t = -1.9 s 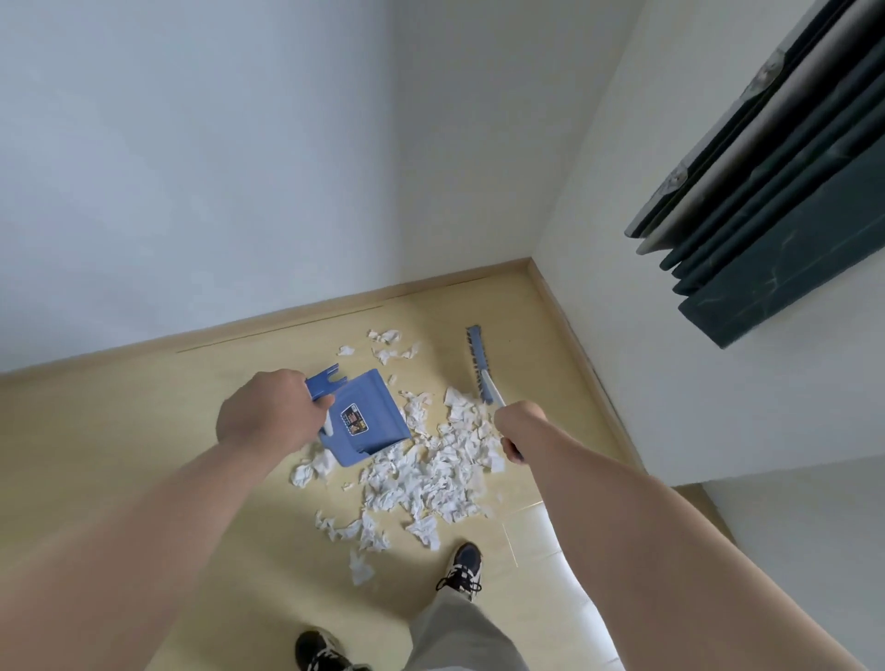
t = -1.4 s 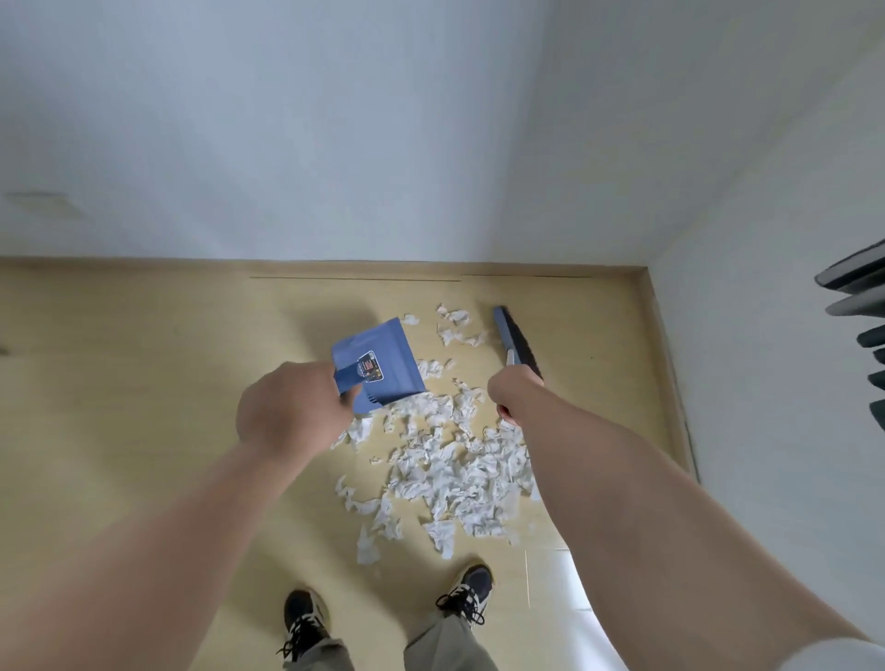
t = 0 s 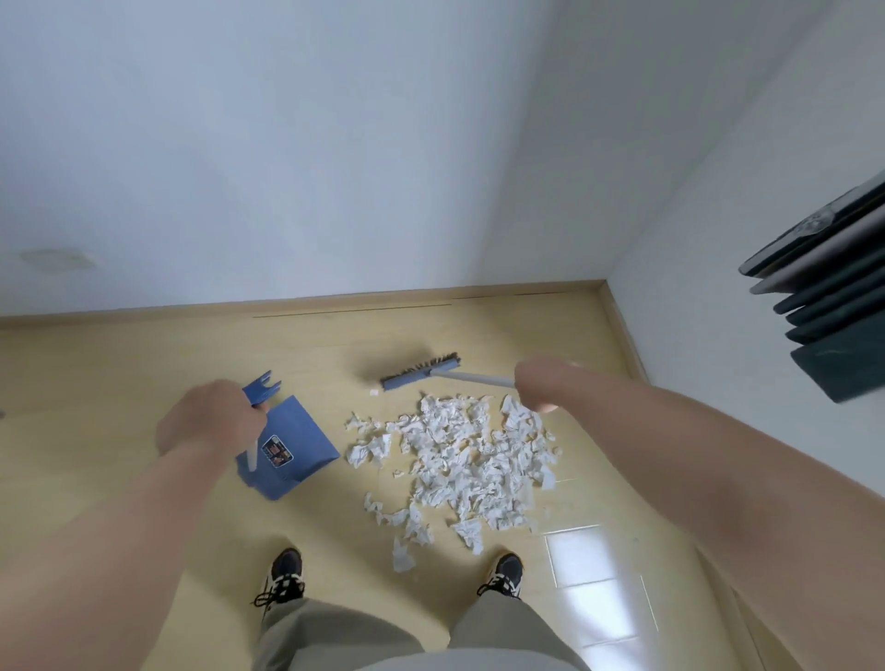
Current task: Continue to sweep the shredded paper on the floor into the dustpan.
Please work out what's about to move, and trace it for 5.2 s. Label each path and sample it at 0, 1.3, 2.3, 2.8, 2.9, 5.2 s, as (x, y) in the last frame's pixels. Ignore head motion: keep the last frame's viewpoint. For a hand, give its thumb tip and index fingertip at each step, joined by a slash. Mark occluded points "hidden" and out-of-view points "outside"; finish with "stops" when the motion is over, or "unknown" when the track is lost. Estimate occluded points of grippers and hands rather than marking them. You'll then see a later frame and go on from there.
blue long-handled dustpan: (283, 448) (176, 437) (204, 518) (229, 587) (235, 587) (242, 549)
blue broom with white handle: (445, 372) (326, 441) (349, 571) (344, 582) (344, 579) (271, 622)
shredded white paper: (467, 462) (371, 441) (413, 510) (415, 550) (415, 550) (357, 491)
left hand: (248, 406)/(233, 431) (158, 411)/(139, 419) (170, 482)/(140, 505) (195, 520)/(158, 539) (206, 518)/(168, 533) (233, 510)/(206, 514)
right hand: (535, 389)/(530, 392) (359, 494)/(356, 500) (420, 655)/(412, 668) (416, 669)/(414, 668) outside outside

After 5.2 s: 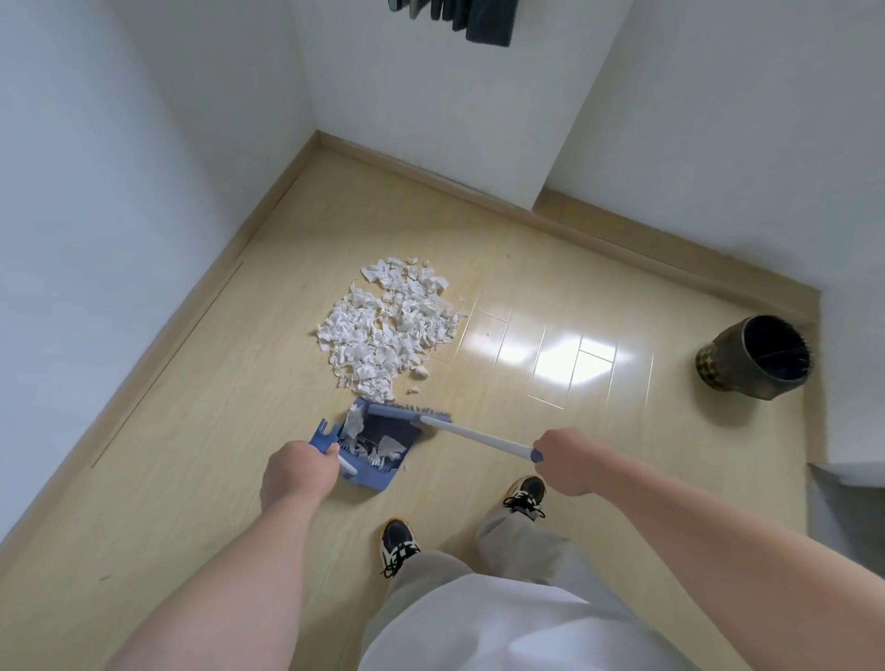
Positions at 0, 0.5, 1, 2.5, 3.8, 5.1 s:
blue long-handled dustpan: (371, 450) (361, 459) (342, 468) (338, 488) (323, 491) (454, 362)
blue broom with white handle: (440, 425) (495, 416) (467, 406) (408, 458) (371, 438) (633, 434)
shredded white paper: (384, 329) (380, 336) (380, 336) (336, 474) (326, 475) (456, 332)
left hand: (333, 446)/(321, 471) (309, 462)/(294, 492) (279, 480)/(267, 512) (282, 491)/(270, 522) (282, 487)/(269, 513) (357, 391)/(331, 439)
right hand: (543, 461)/(545, 468) (574, 465)/(579, 478) (514, 454)/(514, 452) (482, 489)/(480, 487) (425, 499)/(419, 488) (658, 571)/(650, 579)

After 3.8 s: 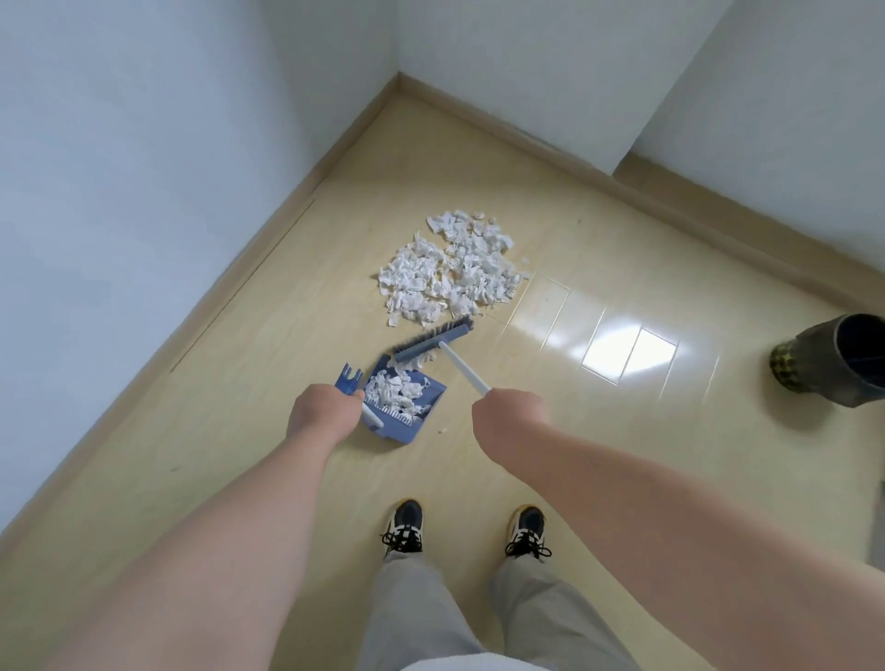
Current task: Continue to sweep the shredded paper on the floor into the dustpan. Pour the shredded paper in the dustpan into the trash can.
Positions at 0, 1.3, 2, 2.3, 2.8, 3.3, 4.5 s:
blue long-handled dustpan: (397, 403) (566, 271) outside outside outside outside outside
blue broom with white handle: (452, 356) (755, 364) outside outside outside outside outside
shredded white paper: (397, 392) (551, 260) (853, 291) outside outside outside outside
left hand: (360, 392)/(346, 414) (464, 288)/(435, 331) (872, 247)/(794, 294) outside outside outside outside
right hand: (502, 419)/(493, 411) (763, 505)/(754, 512) outside outside outside outside outside

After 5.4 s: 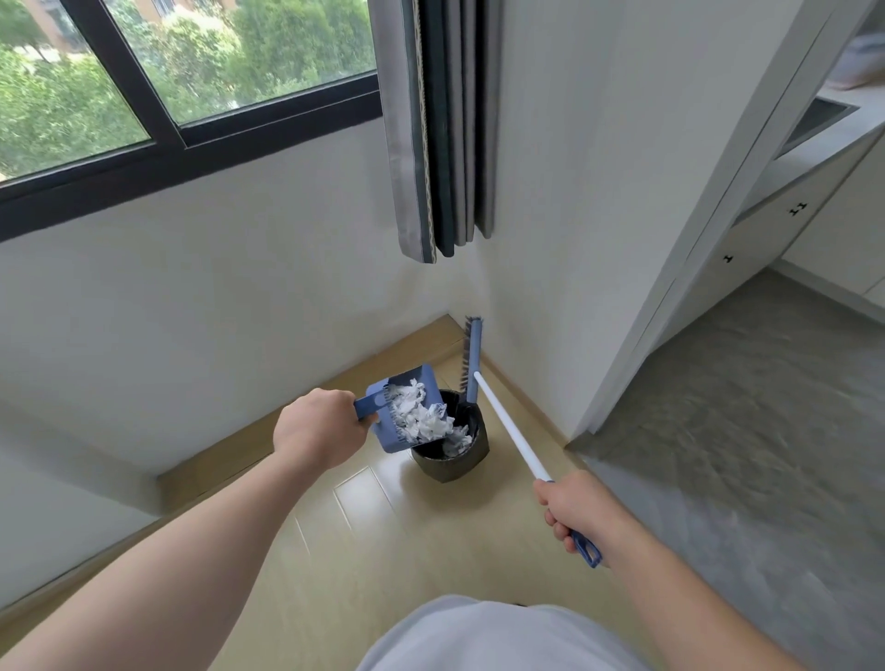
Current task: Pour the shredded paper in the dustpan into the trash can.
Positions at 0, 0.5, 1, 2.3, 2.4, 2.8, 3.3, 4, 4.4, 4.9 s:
blue long-handled dustpan: (404, 410) (402, 408) (411, 400) (410, 391) (411, 388) (408, 397) (406, 393) (409, 393) (414, 390) (420, 384)
shredded white paper: (419, 415) (422, 418) (421, 405) (423, 398) (424, 395) (431, 408) (433, 409) (461, 433) stops
left hand: (369, 407)/(347, 425) (378, 402)/(350, 416) (383, 396)/(356, 410) (379, 389)/(360, 399) (380, 387)/(359, 398) (382, 387)/(359, 397) (381, 385)/(356, 395) (379, 386)/(361, 398) (380, 386)/(364, 395) (391, 387)/(372, 390)

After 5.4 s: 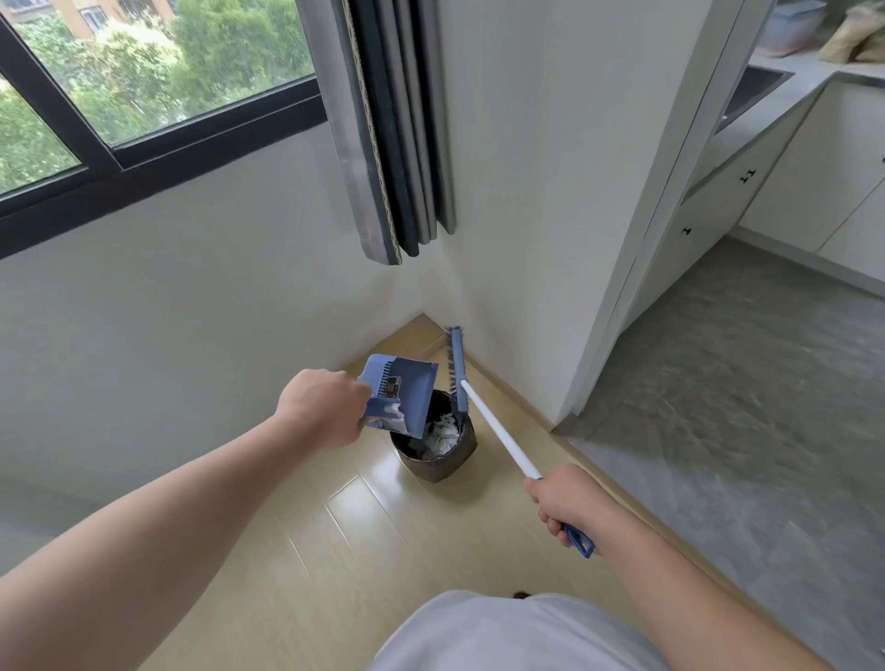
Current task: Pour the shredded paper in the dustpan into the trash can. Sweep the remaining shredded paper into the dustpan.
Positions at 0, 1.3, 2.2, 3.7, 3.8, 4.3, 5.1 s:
blue long-handled dustpan: (397, 394) (374, 383) outside hidden hidden hidden hidden
blue broom with white handle: (485, 411) (472, 403) outside outside outside outside hidden
left hand: (362, 402)/(353, 401) (319, 389)/(296, 413) outside unknown
right hand: (537, 490)/(537, 508) (526, 482)/(528, 501) outside outside outside outside unknown

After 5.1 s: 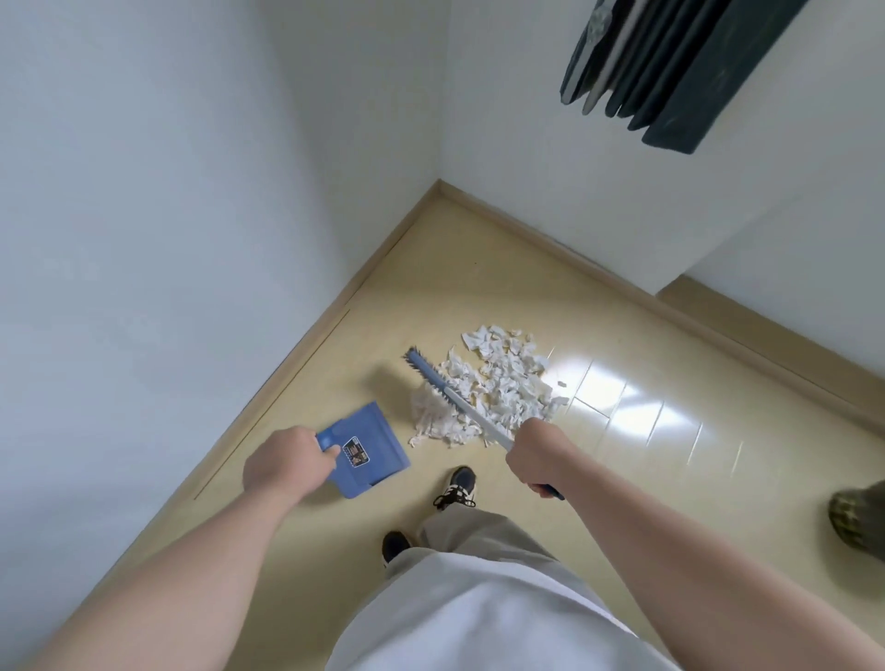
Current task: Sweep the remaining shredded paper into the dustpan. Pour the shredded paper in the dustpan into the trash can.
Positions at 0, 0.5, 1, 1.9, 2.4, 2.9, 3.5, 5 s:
blue long-handled dustpan: (359, 451) (370, 388) (331, 378) (302, 410) (294, 417) (301, 418) (354, 411) (824, 519)
blue broom with white handle: (460, 404) (471, 318) (421, 351) (365, 397) (378, 477) (338, 462) (422, 446) outside
shredded white paper: (491, 387) (491, 387) (423, 349) (322, 414) (300, 419) (307, 417) (372, 403) (870, 518)
left hand: (329, 446)/(312, 466) (339, 386)/(316, 401) (289, 387)/(260, 398) (278, 405)/(257, 417) (268, 393)/(231, 394) (270, 394)/(234, 397) (307, 388)/(274, 401) (775, 411)/(725, 419)
right hand: (526, 459)/(524, 463) (507, 361)/(505, 360) (459, 409)/(458, 414) (388, 484)/(382, 495) (380, 568)/(361, 572) (349, 551)/(338, 555) (435, 546)/(428, 550) outside

